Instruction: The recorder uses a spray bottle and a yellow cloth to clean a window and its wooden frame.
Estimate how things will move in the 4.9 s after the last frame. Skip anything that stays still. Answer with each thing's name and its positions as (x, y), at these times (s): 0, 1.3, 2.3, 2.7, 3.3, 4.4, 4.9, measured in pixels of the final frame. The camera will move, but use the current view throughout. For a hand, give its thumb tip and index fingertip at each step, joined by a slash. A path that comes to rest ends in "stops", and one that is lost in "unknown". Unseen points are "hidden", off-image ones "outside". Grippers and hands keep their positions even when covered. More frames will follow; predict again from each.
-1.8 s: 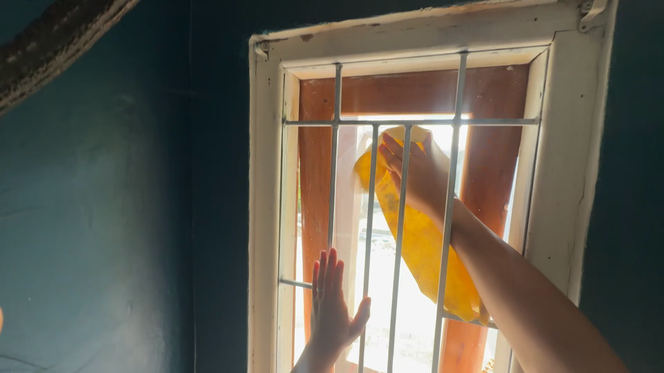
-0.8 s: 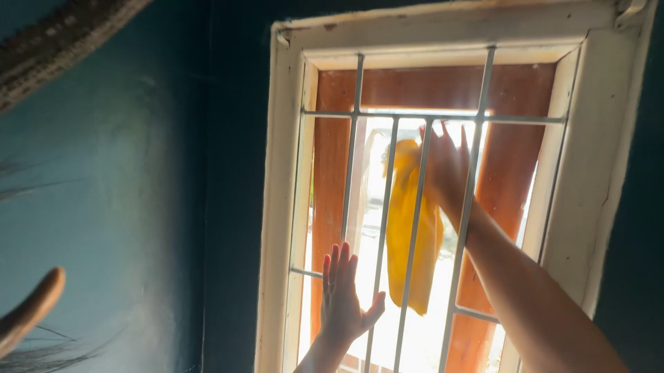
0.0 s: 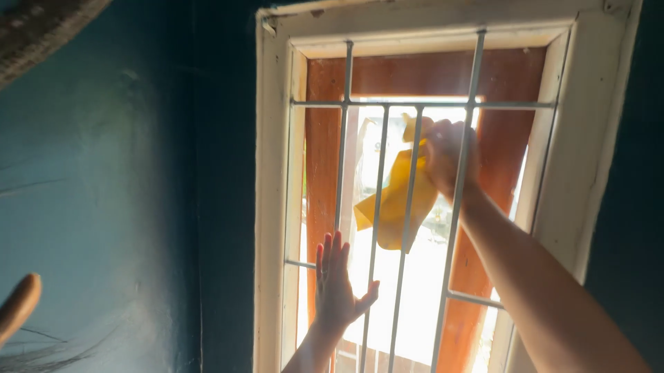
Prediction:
yellow cloth: (403, 192) (402, 222) (378, 184) (357, 174) (355, 235) (397, 188) (379, 256)
left hand: (376, 281)/(344, 245) (380, 222)/(389, 193) (397, 140)/(407, 122) (349, 127)/(361, 109) (351, 197)/(373, 180) (398, 153)/(399, 130) (358, 240)/(381, 237)
right hand: (425, 139)/(425, 128) (385, 192)/(390, 158) (397, 170)/(408, 145) (404, 175)/(408, 153) (406, 190)/(402, 168) (424, 173)/(427, 150) (425, 184)/(425, 166)

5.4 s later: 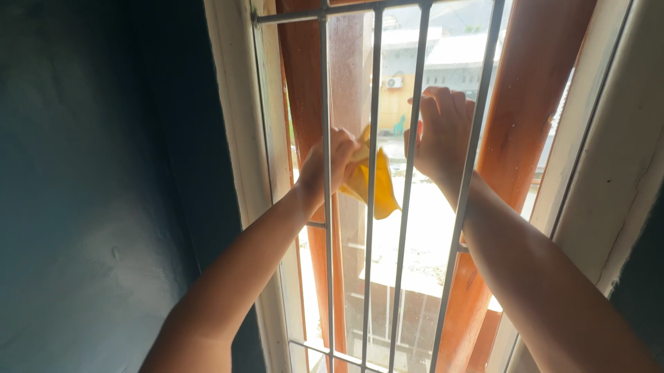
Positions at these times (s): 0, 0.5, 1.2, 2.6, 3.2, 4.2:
yellow cloth: (372, 176) (371, 152) (384, 161) (387, 183) (403, 164) (461, 262)
left hand: (364, 159)/(360, 148) (370, 119)/(359, 109) (377, 163)/(376, 129) (329, 149)/(322, 123) (335, 159)/(326, 143) (357, 239)/(345, 208)
right hand: (411, 123)/(413, 104) (410, 126)/(407, 103) (385, 130)/(389, 106) (394, 147)/(382, 149) (414, 141)/(398, 129) (452, 208)/(457, 203)

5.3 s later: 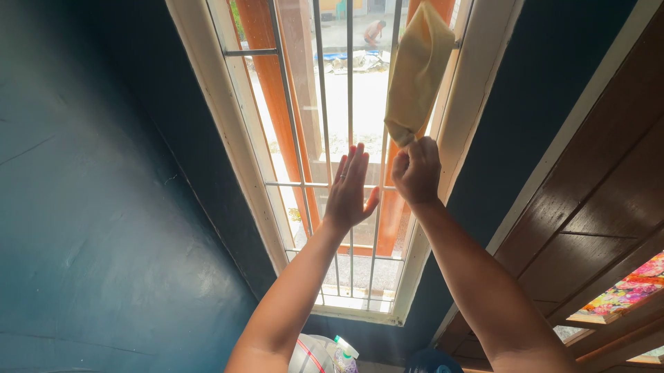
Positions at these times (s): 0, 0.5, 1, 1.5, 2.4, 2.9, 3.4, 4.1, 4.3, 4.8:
yellow cloth: (417, 75) (402, 234) (385, 223) (363, 150) (353, 168) (339, 164) (331, 151) (336, 117) (334, 136) (328, 185)
left hand: (374, 187)/(364, 152) (375, 245)/(368, 215) (342, 244)/(343, 224) (326, 213)/(327, 192) (299, 189)/(303, 177) (325, 174)/(330, 164) (329, 154)/(320, 153) (337, 114)/(317, 94) (327, 132)/(324, 125) (324, 186)/(321, 182)
right hand: (404, 153)/(406, 155) (387, 229)/(393, 218) (379, 216)/(379, 207) (356, 164)/(360, 147) (362, 152)/(348, 147) (336, 169)/(333, 154) (337, 158)/(334, 149) (349, 151)/(349, 142) (356, 153)/(355, 147) (331, 186)/(332, 186)

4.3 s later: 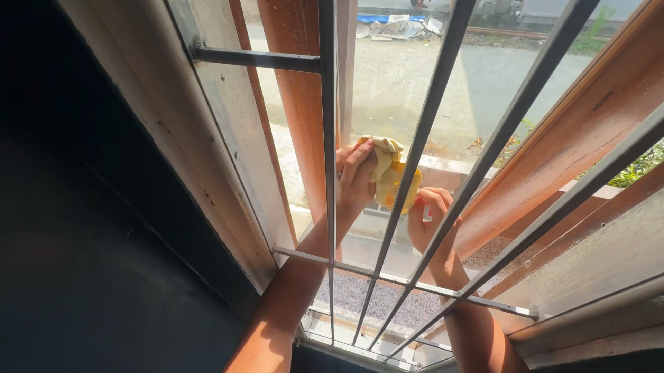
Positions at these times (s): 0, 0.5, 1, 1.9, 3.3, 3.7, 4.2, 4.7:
yellow cloth: (388, 171) (364, 223) (382, 204) (389, 238) (403, 254) (400, 260) (428, 302) (440, 342)
left hand: (378, 160)/(375, 153) (358, 222)/(354, 217) (374, 208)/(374, 203) (370, 243)/(378, 235) (381, 254)/(394, 251) (377, 262)/(385, 251) (326, 295)/(331, 278) (361, 363)/(348, 335)
right hand: (418, 199)/(419, 191) (369, 228)/(369, 223) (391, 210)/(396, 206) (398, 241)/(402, 238) (427, 249)/(425, 252) (428, 268)/(430, 267) (441, 302)/(440, 301) (450, 359)/(457, 359)

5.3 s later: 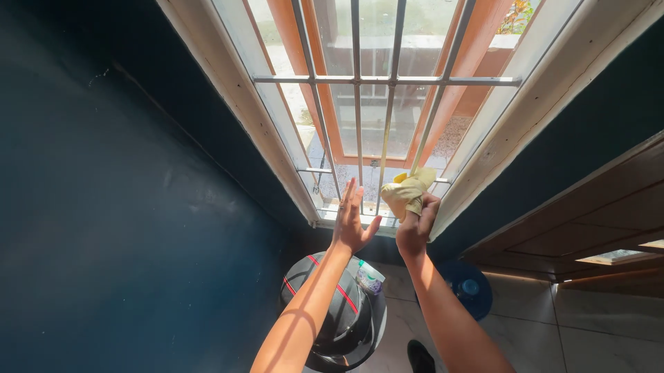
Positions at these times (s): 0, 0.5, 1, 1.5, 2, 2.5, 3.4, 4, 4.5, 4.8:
yellow cloth: (407, 192) (400, 214) (428, 191) (413, 150) (406, 126) (399, 127) (393, 91) (371, 119) (363, 103) (326, 88)
left hand: (379, 216)/(361, 188) (395, 224)/(392, 210) (372, 198)/(356, 175) (360, 196)/(362, 177) (356, 177)/(357, 161) (330, 186)/(327, 175) (349, 134)/(336, 113) (362, 133)/(362, 115) (364, 118)/(362, 108) (347, 89)/(337, 82)
right hand: (415, 200)/(416, 200) (405, 211)/(424, 201) (429, 188)/(432, 186) (413, 150)/(420, 142) (401, 126)/(413, 117) (399, 125)/(407, 118) (372, 87)/(384, 84) (361, 122)/(360, 114) (370, 107)/(375, 96) (374, 126)/(373, 108)

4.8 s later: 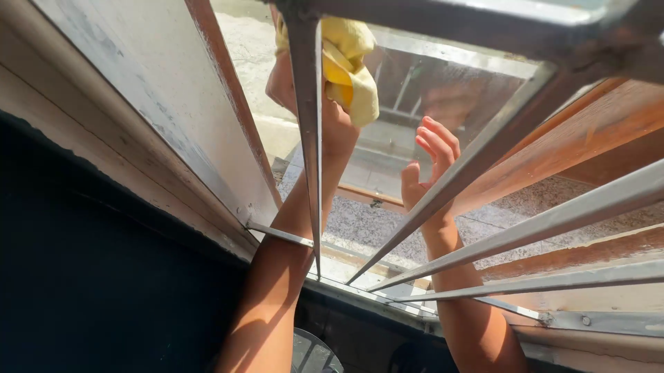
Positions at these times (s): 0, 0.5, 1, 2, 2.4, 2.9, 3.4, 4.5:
yellow cloth: (337, 64) (362, 130) (365, 160) (425, 187) (459, 158) (413, 185) (390, 185) (365, 184)
left hand: (380, 78)/(365, 54) (360, 143)/(365, 136) (358, 164)/(355, 155) (363, 216)/(355, 187) (363, 210)/(350, 180) (361, 220)/(351, 189) (368, 225)/(359, 196) (361, 228)/(349, 210)
right hand: (413, 161)/(425, 129) (420, 179)/(418, 167) (423, 190)/(420, 178) (445, 173)/(451, 170) (475, 161)/(488, 166) (432, 178)/(440, 184) (396, 185)/(402, 186) (373, 174)/(371, 173)

